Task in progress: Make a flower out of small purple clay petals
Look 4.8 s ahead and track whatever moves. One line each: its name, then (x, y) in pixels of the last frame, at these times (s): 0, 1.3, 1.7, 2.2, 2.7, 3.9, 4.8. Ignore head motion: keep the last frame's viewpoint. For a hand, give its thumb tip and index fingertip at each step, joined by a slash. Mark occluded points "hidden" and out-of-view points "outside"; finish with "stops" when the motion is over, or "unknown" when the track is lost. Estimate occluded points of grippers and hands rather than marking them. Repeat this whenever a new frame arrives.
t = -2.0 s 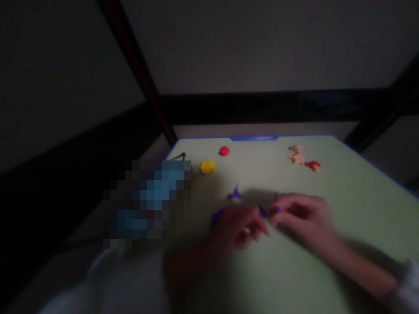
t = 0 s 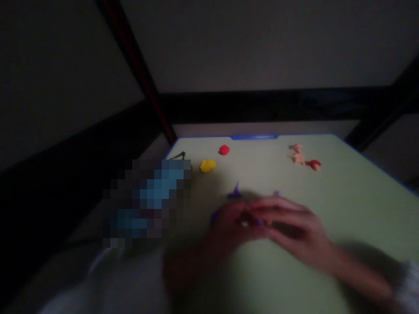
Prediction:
small purple clay petal: (259, 222) (261, 217) (260, 225) (267, 224) (264, 230) (268, 227) (268, 232)
left hand: (275, 233)/(266, 224) (266, 222)/(271, 219) (260, 211)/(263, 238) (272, 228)/(272, 228) (279, 247)/(267, 233) (273, 229)/(269, 229) (273, 234)/(258, 238)
right hand: (264, 228)/(251, 217) (265, 225)/(256, 210) (261, 242)/(252, 217) (262, 239)/(252, 213) (261, 251)/(251, 216) (265, 229)/(259, 226) (269, 236)/(263, 237)

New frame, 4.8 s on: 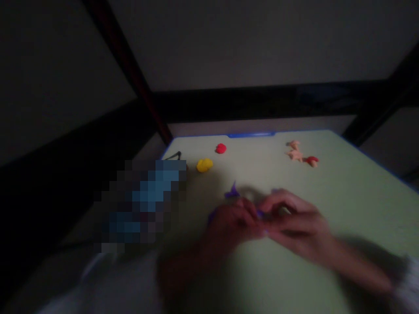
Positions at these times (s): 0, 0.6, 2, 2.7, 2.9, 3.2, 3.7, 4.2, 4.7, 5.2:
small purple clay petal: (265, 232) (255, 217) (260, 222) (258, 226) (261, 224) (262, 222) (261, 218) (261, 217) (265, 222) (267, 224)
left hand: (270, 233)/(256, 237) (260, 221)/(259, 218) (264, 227)/(266, 218) (260, 223)/(257, 242) (261, 222)/(256, 239) (261, 220)/(257, 232) (263, 226)/(259, 209) (261, 219)/(253, 237) (265, 220)/(254, 240) (264, 219)/(257, 236)
right hand: (266, 235)/(260, 237) (268, 218)/(256, 204) (267, 229)/(265, 219) (260, 233)/(258, 228) (262, 231)/(265, 228) (263, 229)/(261, 227) (262, 223)/(260, 229) (259, 224)/(261, 229) (261, 230)/(254, 223) (264, 232)/(259, 222)

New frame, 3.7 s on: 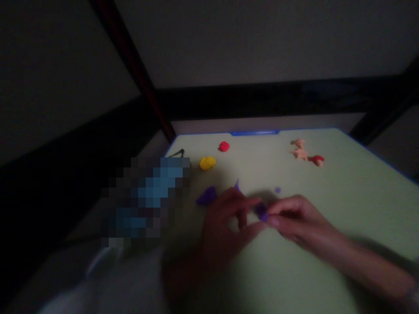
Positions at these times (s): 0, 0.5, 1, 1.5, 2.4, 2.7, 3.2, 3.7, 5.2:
small purple clay petal: (264, 217) (264, 216) (269, 222) (271, 224) (271, 223) (273, 225) (270, 221) (269, 219) (267, 223)
left hand: (267, 225)/(263, 208) (265, 218)/(257, 236) (269, 220)/(258, 239) (268, 218)/(260, 236) (266, 213)/(259, 232) (267, 214)/(258, 236) (264, 214)/(256, 232) (265, 215)/(260, 230) (261, 228)/(261, 232)
right hand: (266, 222)/(264, 228) (262, 224)/(265, 228) (265, 230)/(258, 223) (268, 232)/(263, 222) (268, 226)/(264, 221) (273, 229)/(264, 224) (268, 224)/(263, 218) (270, 222)/(263, 219) (268, 227)/(264, 222)

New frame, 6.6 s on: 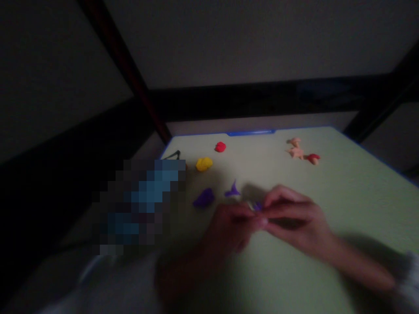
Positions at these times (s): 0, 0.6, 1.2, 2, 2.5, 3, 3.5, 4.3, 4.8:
small purple clay petal: (265, 221) (264, 218) (264, 217) (264, 219) (265, 217) (261, 212) (263, 215) (263, 216) (264, 219)
left hand: (268, 219)/(259, 234) (263, 215)/(256, 232) (261, 214)/(255, 232) (266, 215)/(258, 231) (258, 206)/(254, 232) (255, 206)/(251, 225) (254, 221)/(259, 221) (254, 226)/(259, 218) (251, 226)/(259, 224)
right hand: (261, 225)/(256, 221) (264, 222)/(257, 219) (262, 222)/(256, 215) (260, 224)/(252, 215) (264, 221)/(257, 214) (264, 218)/(258, 211) (266, 222)/(260, 215) (268, 221)/(259, 216) (266, 224)/(258, 219)

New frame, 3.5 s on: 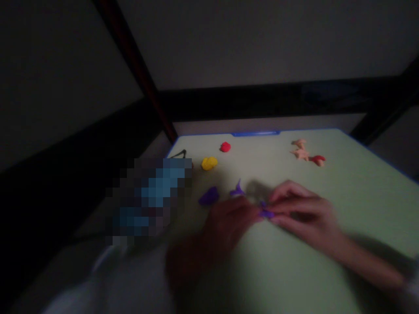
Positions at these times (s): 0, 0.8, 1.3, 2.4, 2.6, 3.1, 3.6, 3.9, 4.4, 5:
left hand: (259, 219)/(264, 220) (259, 225)/(264, 217) (256, 224)/(264, 223) (267, 214)/(262, 233) (271, 217)/(266, 227) (270, 217)/(261, 229) (263, 205)/(259, 228) (265, 211)/(264, 224) (265, 211)/(262, 226) (261, 207)/(259, 224)

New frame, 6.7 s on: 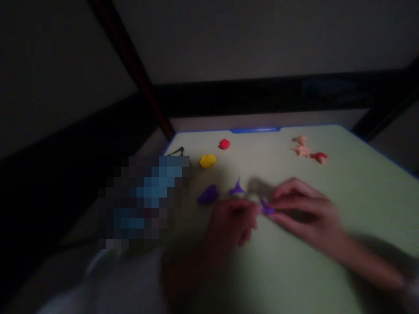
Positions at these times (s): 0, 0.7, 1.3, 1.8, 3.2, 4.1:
left hand: (259, 205)/(256, 225) (271, 215)/(269, 222) (271, 214)/(268, 227) (273, 214)/(267, 222) (263, 207)/(259, 221) (262, 206)/(258, 224)

